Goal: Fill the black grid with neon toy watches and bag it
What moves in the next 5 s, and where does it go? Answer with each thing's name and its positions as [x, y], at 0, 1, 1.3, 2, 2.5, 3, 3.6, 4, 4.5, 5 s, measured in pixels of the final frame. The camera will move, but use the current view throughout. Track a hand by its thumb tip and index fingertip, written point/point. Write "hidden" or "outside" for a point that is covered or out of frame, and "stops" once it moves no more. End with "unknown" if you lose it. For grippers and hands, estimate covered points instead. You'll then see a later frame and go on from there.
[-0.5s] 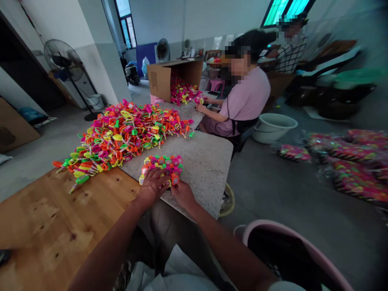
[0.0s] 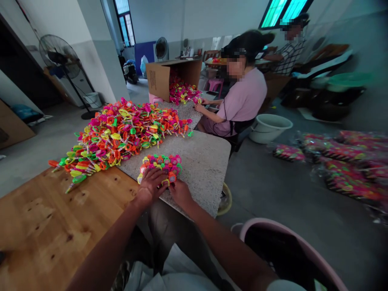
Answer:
green toy watch: hidden hidden [154, 141] [196, 159] [180, 178] [179, 182] stops
yellow toy watch: hidden hidden hidden [168, 143] [168, 143] [168, 143] [168, 143] [166, 152] [177, 154] [203, 165]
left hand: [166, 183]/[170, 176] [143, 190]/[137, 178] [147, 192]/[139, 177] [150, 194]/[147, 185] [150, 194]/[148, 187] [150, 194]/[148, 187] [149, 192]/[149, 184] [148, 192]/[149, 182] [149, 192]/[149, 187] [149, 193]/[147, 189]
right hand: [169, 183]/[167, 183] [179, 153]/[179, 155] [156, 147]/[160, 149] [187, 168]/[189, 173] [177, 187]/[178, 194] [177, 189]/[177, 193] [169, 147]/[169, 141] [169, 146]/[164, 145] [184, 156]/[185, 156] [197, 174]/[196, 177]

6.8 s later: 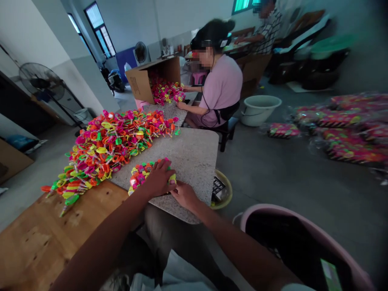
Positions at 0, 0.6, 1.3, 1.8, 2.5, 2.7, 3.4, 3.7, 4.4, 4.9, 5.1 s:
green toy watch: hidden hidden hidden hidden hidden [166, 186] [168, 184] [170, 180] stops
left hand: [174, 184]/[175, 174] [177, 187]/[176, 181] [174, 192]/[173, 178] [173, 188]/[176, 174] [163, 186]/[163, 168] [136, 186]/[135, 176] [138, 201]/[141, 201] [144, 203]/[146, 201] stops
right hand: [171, 188]/[170, 188] [171, 188]/[171, 189] [173, 190]/[172, 190] [174, 188]/[173, 189] [170, 188]/[170, 189] [171, 189]/[170, 188] [169, 194]/[170, 192] [169, 189]/[170, 189] [169, 190]/[171, 190] [164, 191]/[166, 190] [163, 191]/[165, 190]

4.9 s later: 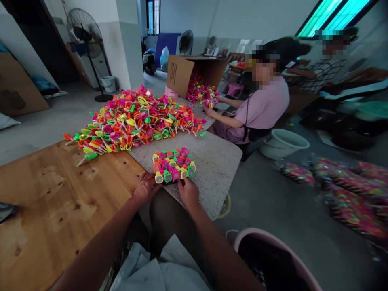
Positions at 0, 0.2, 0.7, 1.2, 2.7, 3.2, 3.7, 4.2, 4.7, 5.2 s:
left hand: [162, 185]/[162, 182] [161, 184]/[162, 181] [161, 184]/[161, 182] [152, 181]/[152, 176] [182, 169]/[182, 162] [180, 168]/[181, 163] [180, 169]/[180, 162] [179, 171]/[180, 165] [164, 165]/[165, 159] [157, 181]/[155, 180]
right hand: [179, 180]/[180, 180] [179, 179]/[179, 180] [179, 179]/[179, 179] [185, 181]/[183, 180] [183, 173]/[183, 176] [182, 175]/[181, 177] [184, 175]/[183, 161] [185, 174]/[183, 161] [182, 183]/[181, 180] [175, 177]/[177, 178]

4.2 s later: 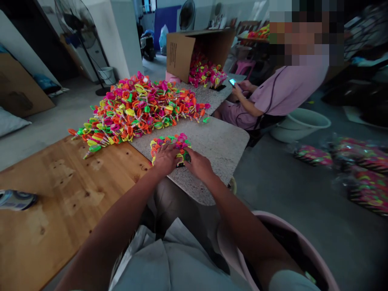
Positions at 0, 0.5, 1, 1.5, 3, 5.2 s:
green toy watch: [186, 155] [186, 155] [187, 155] [188, 154] [184, 157] [178, 160]
yellow toy watch: [189, 150] [189, 149] [190, 150] [191, 149] [189, 152] [184, 155]
left hand: [180, 158]/[180, 152] [163, 153]/[164, 147] [158, 169]/[156, 168] [159, 168]/[156, 169] [157, 163]/[153, 165] [155, 165]/[149, 168]
right hand: [185, 161]/[183, 148] [183, 170]/[182, 167] [176, 165]/[178, 165] [177, 165]/[178, 165] [187, 161]/[186, 163] unknown

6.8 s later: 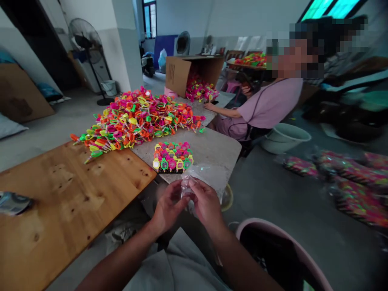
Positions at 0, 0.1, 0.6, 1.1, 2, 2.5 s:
black grid filled with neon toy watches: [173, 158] [173, 158] [173, 158] [173, 158] [173, 158] [179, 170]
green toy watch: [187, 164] [187, 164] [187, 164] [187, 164] [187, 164] [182, 185]
yellow toy watch: [191, 158] [191, 158] [191, 158] [191, 158] [190, 160] [190, 184]
clear plastic bag: [205, 183] [199, 183] [177, 201] [193, 201] [152, 123] [155, 142]
left hand: [189, 196]/[184, 182] [189, 195]/[184, 182] [173, 180]/[176, 185] [210, 251]/[209, 256] [141, 131]/[142, 138] [147, 156]/[151, 157]
right hand: [190, 180]/[185, 179] [190, 178]/[187, 179] [185, 179]/[193, 189] unknown

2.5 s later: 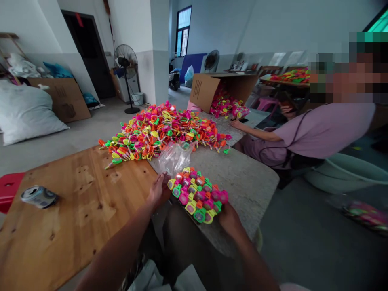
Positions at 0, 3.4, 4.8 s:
black grid filled with neon toy watches: [198, 196] outside outside
green toy watch: [199, 216] outside outside
yellow toy watch: [209, 217] hidden outside
clear plastic bag: [174, 159] [186, 226] [195, 224]
left hand: [164, 173]/[168, 174] [163, 237]/[162, 241] [157, 272]/[162, 272]
right hand: [213, 205]/[211, 200] [200, 254]/[200, 261] [228, 288]/[221, 277]

